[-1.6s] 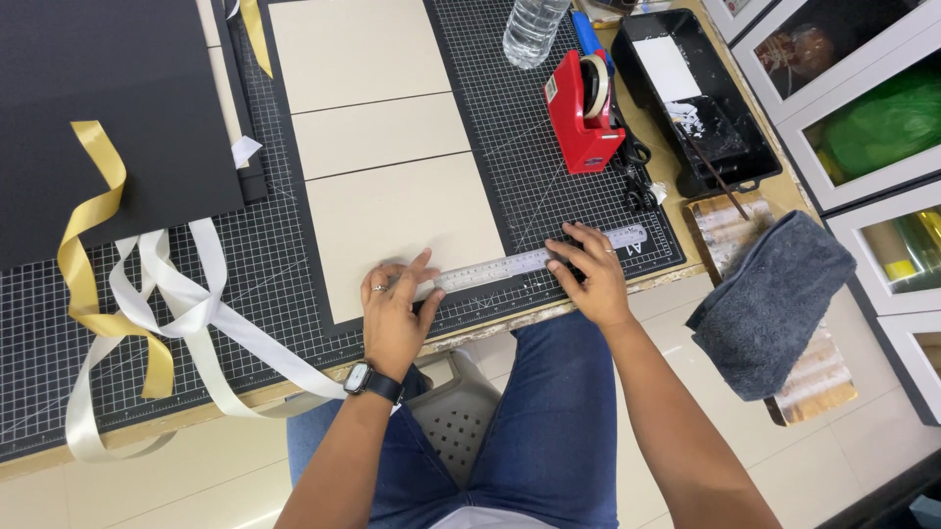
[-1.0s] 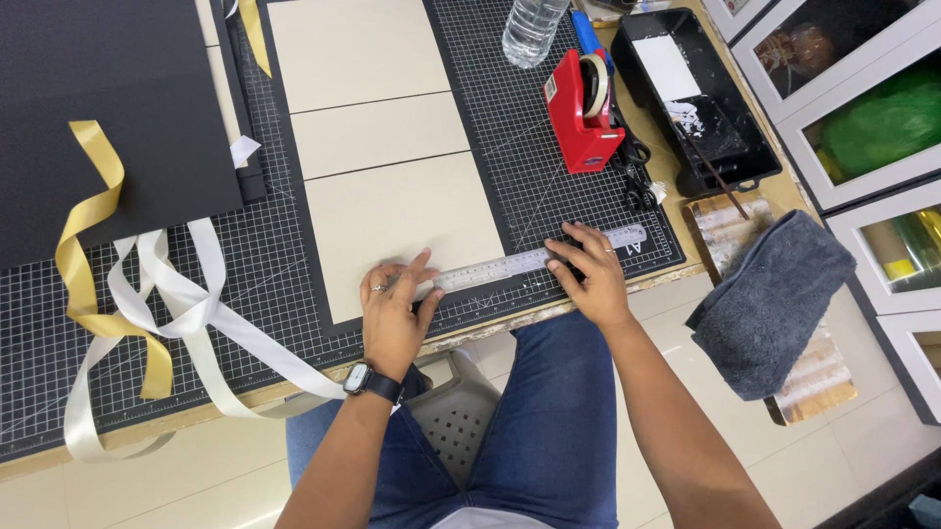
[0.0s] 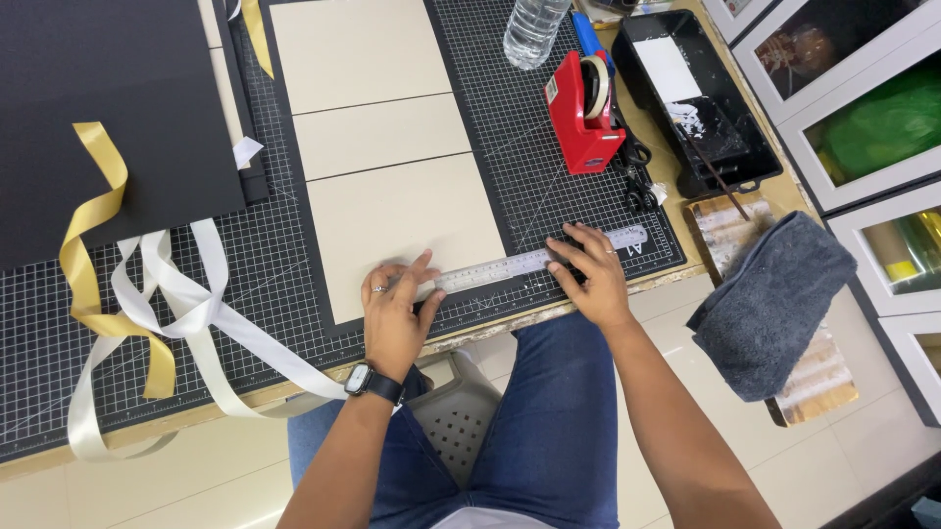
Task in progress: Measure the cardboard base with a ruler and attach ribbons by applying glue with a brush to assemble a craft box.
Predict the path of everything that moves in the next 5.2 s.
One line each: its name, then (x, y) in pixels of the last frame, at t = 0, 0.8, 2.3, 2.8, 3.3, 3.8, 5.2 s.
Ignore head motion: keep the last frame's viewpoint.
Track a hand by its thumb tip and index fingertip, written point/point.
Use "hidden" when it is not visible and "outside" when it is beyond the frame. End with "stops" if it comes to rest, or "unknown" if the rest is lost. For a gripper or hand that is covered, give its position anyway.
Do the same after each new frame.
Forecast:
gold satin ribbon: (75, 264) (75, 264) (117, 314) (392, 400) (427, 409) (398, 441) (378, 407)
left hand: (442, 293)/(428, 253) (443, 293)/(427, 253) (31, 200)/outside (374, 386)/(373, 365) (403, 431)/(413, 412) (404, 453)/(417, 409) (376, 393)/(389, 362)
right hand: (548, 264)/(546, 243) (550, 263)/(552, 236) (573, 258)/(593, 233) (404, 461)/(386, 435) (462, 380)/(434, 361) (460, 409)/(434, 419) (392, 411)/(384, 430)

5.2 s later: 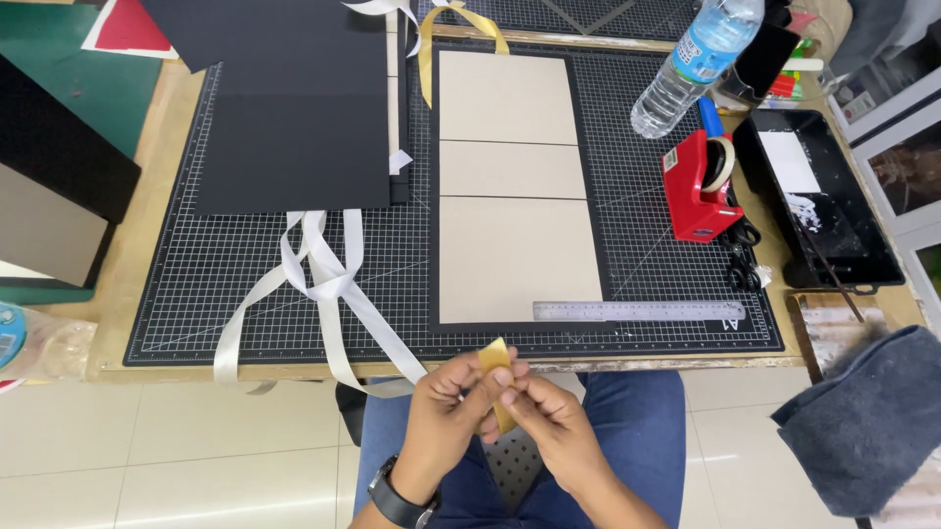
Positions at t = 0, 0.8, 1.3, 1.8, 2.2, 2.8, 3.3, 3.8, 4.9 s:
gold satin ribbon: (500, 385) (363, 356) (426, 380) (451, 393) (503, 400) (493, 396) (500, 398) (490, 401) (508, 372)
long brown glue brush: (829, 270) (829, 270) (829, 270) (829, 270) (830, 267) (841, 264) (864, 238) (844, 195) (897, 248)
left hand: (499, 373)/(511, 351) (174, 327)/(166, 319) (554, 423)/(561, 403) (552, 406)/(564, 397) (514, 400)/(523, 394) (496, 405)/(507, 395) (505, 410)/(517, 401) (497, 410)/(509, 402) (511, 380)/(518, 360)
right hand: (503, 396)/(489, 412) (609, 378)/(603, 346) (550, 406)/(528, 367) (758, 299)/(766, 288) (852, 316)/(831, 311) (882, 304)/(903, 333) (888, 260)/(894, 264) (854, 192)/(844, 203) (891, 235)/(850, 232)

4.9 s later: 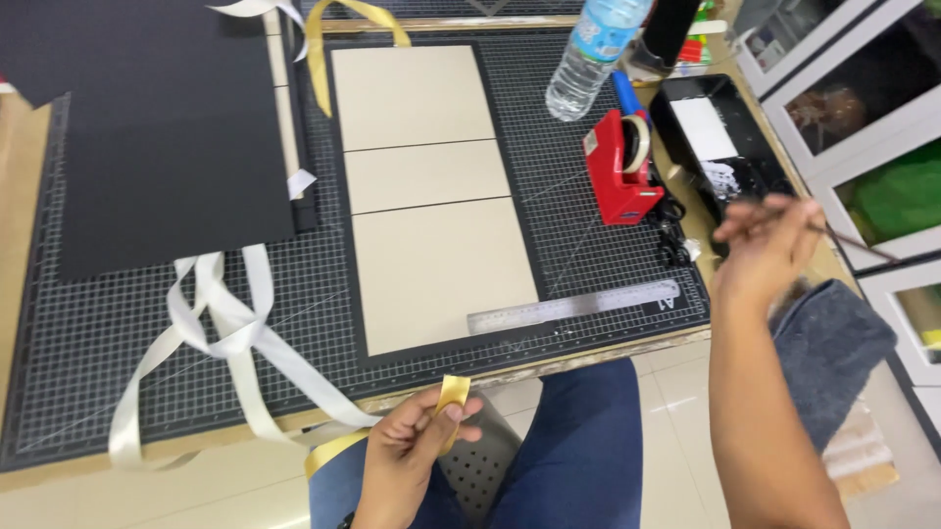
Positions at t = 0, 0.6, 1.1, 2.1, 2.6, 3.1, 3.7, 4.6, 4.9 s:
long brown glue brush: (816, 228) (595, 437) (587, 432) (574, 423) (560, 435) (581, 430) (578, 424) (587, 417) (578, 413)
right hand: (810, 205)/(773, 204) (564, 409)/(549, 401) (554, 404)/(541, 393) (545, 398)/(531, 385) (533, 403)/(521, 391) (551, 397)/(535, 383) (552, 394)/(536, 383) (567, 389)/(550, 379) (561, 386)/(547, 379)

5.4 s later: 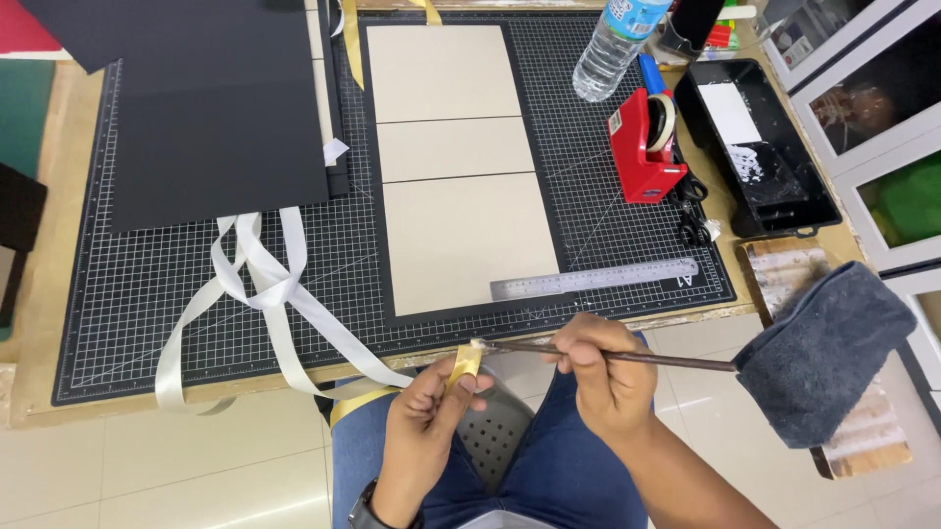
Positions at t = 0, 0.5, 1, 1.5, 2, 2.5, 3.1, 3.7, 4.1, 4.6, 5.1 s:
gold satin ribbon: (465, 366) (467, 364) (464, 368) (456, 365) (455, 356) (514, 360) (530, 419) (522, 375) (515, 345) (518, 332) (517, 334)
long brown glue brush: (606, 354) (589, 360) (602, 363) (787, 232) (756, 191) (779, 208) stops
left hand: (467, 380)/(477, 355) (468, 379)/(479, 361) (467, 379)/(480, 360) (457, 383)/(459, 353) (449, 383)/(436, 344) (502, 390)/(473, 327) (513, 432)/(475, 335) (469, 368)/(444, 325) (473, 314)/(462, 274) (473, 312)/(476, 275) (471, 316)/(481, 276)
right hand: (576, 351)/(560, 345) (562, 356)/(548, 347) (585, 358)/(568, 352) (793, 218)/(783, 217) (757, 210)/(787, 197) (601, 352)/(593, 346) (521, 418)/(510, 414) (511, 334)/(510, 338) (503, 314)/(505, 322) stops

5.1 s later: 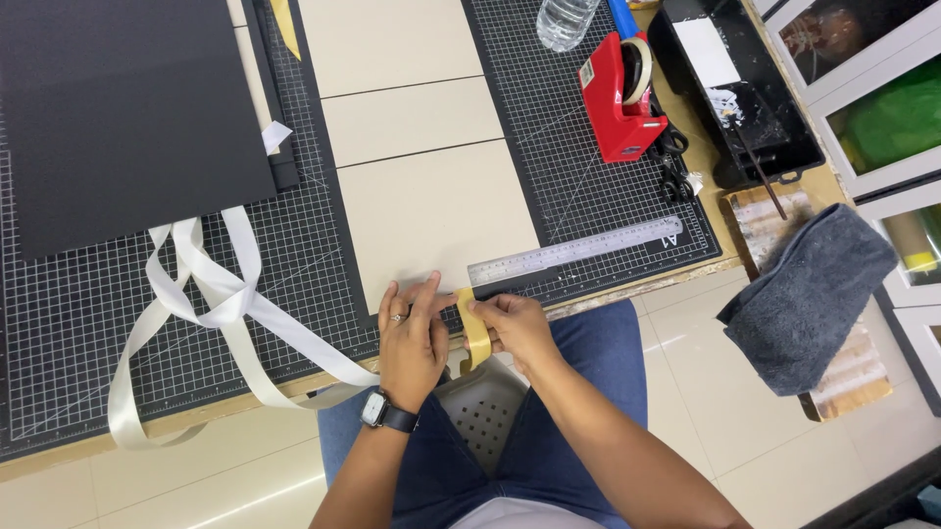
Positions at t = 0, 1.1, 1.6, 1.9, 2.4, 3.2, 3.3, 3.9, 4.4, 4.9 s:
left hand: (432, 316)/(437, 273) (433, 320)/(442, 274) (433, 321)/(443, 273) (433, 319)/(445, 272) (425, 315)/(431, 271) (434, 353)/(436, 312) (422, 345)/(418, 306) (395, 332)/(380, 302) stops
right hand: (467, 303)/(470, 314) (466, 306)/(468, 316) (469, 305)/(470, 315) (474, 327)/(477, 323) (501, 319)/(494, 307) (512, 274)/(501, 258) (556, 237)/(554, 225) (647, 93)/(626, 115) (643, 106)/(647, 112) (636, 139)/(643, 137)

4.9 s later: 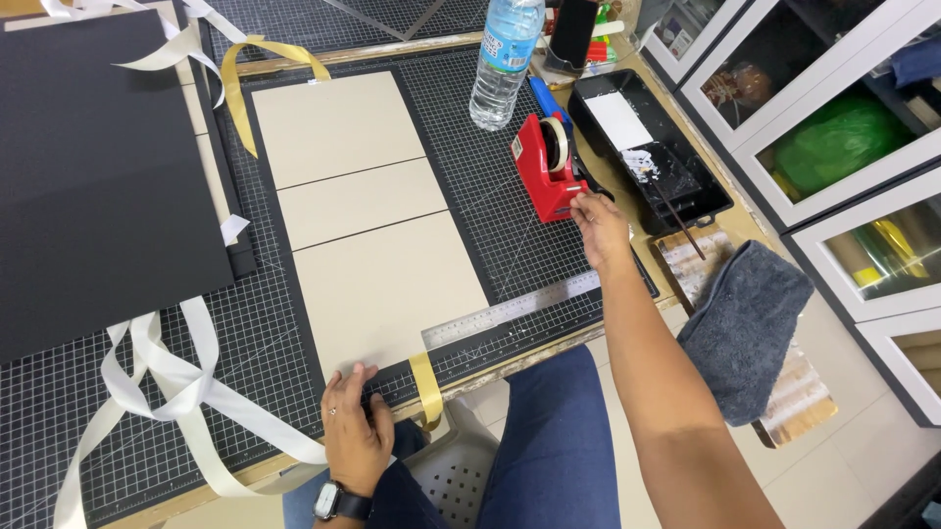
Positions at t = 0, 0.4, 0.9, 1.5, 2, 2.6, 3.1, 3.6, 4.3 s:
steel ruler: (523, 304) (523, 304) (523, 304) (524, 269) stops
small piece of tape: hidden (576, 200) (579, 211) hidden hidden (438, 365) (415, 357) (415, 352) (414, 348)
left hand: (371, 398)/(358, 367) (372, 396)/(358, 365) (369, 397)/(357, 364) (371, 391)/(366, 355) (420, 375)/(421, 349) (437, 376)/(431, 379) (398, 369)/(400, 373) (394, 358)/(395, 361) (397, 350)/(391, 356)
right hand: (575, 197)/(581, 195) (571, 204)/(577, 211) (570, 214)/(573, 216) (533, 273)/(528, 257) (478, 355)/(446, 374) (458, 333)/(441, 366) (458, 325)/(430, 352) (432, 349)/(432, 346) (428, 340)/(433, 335)

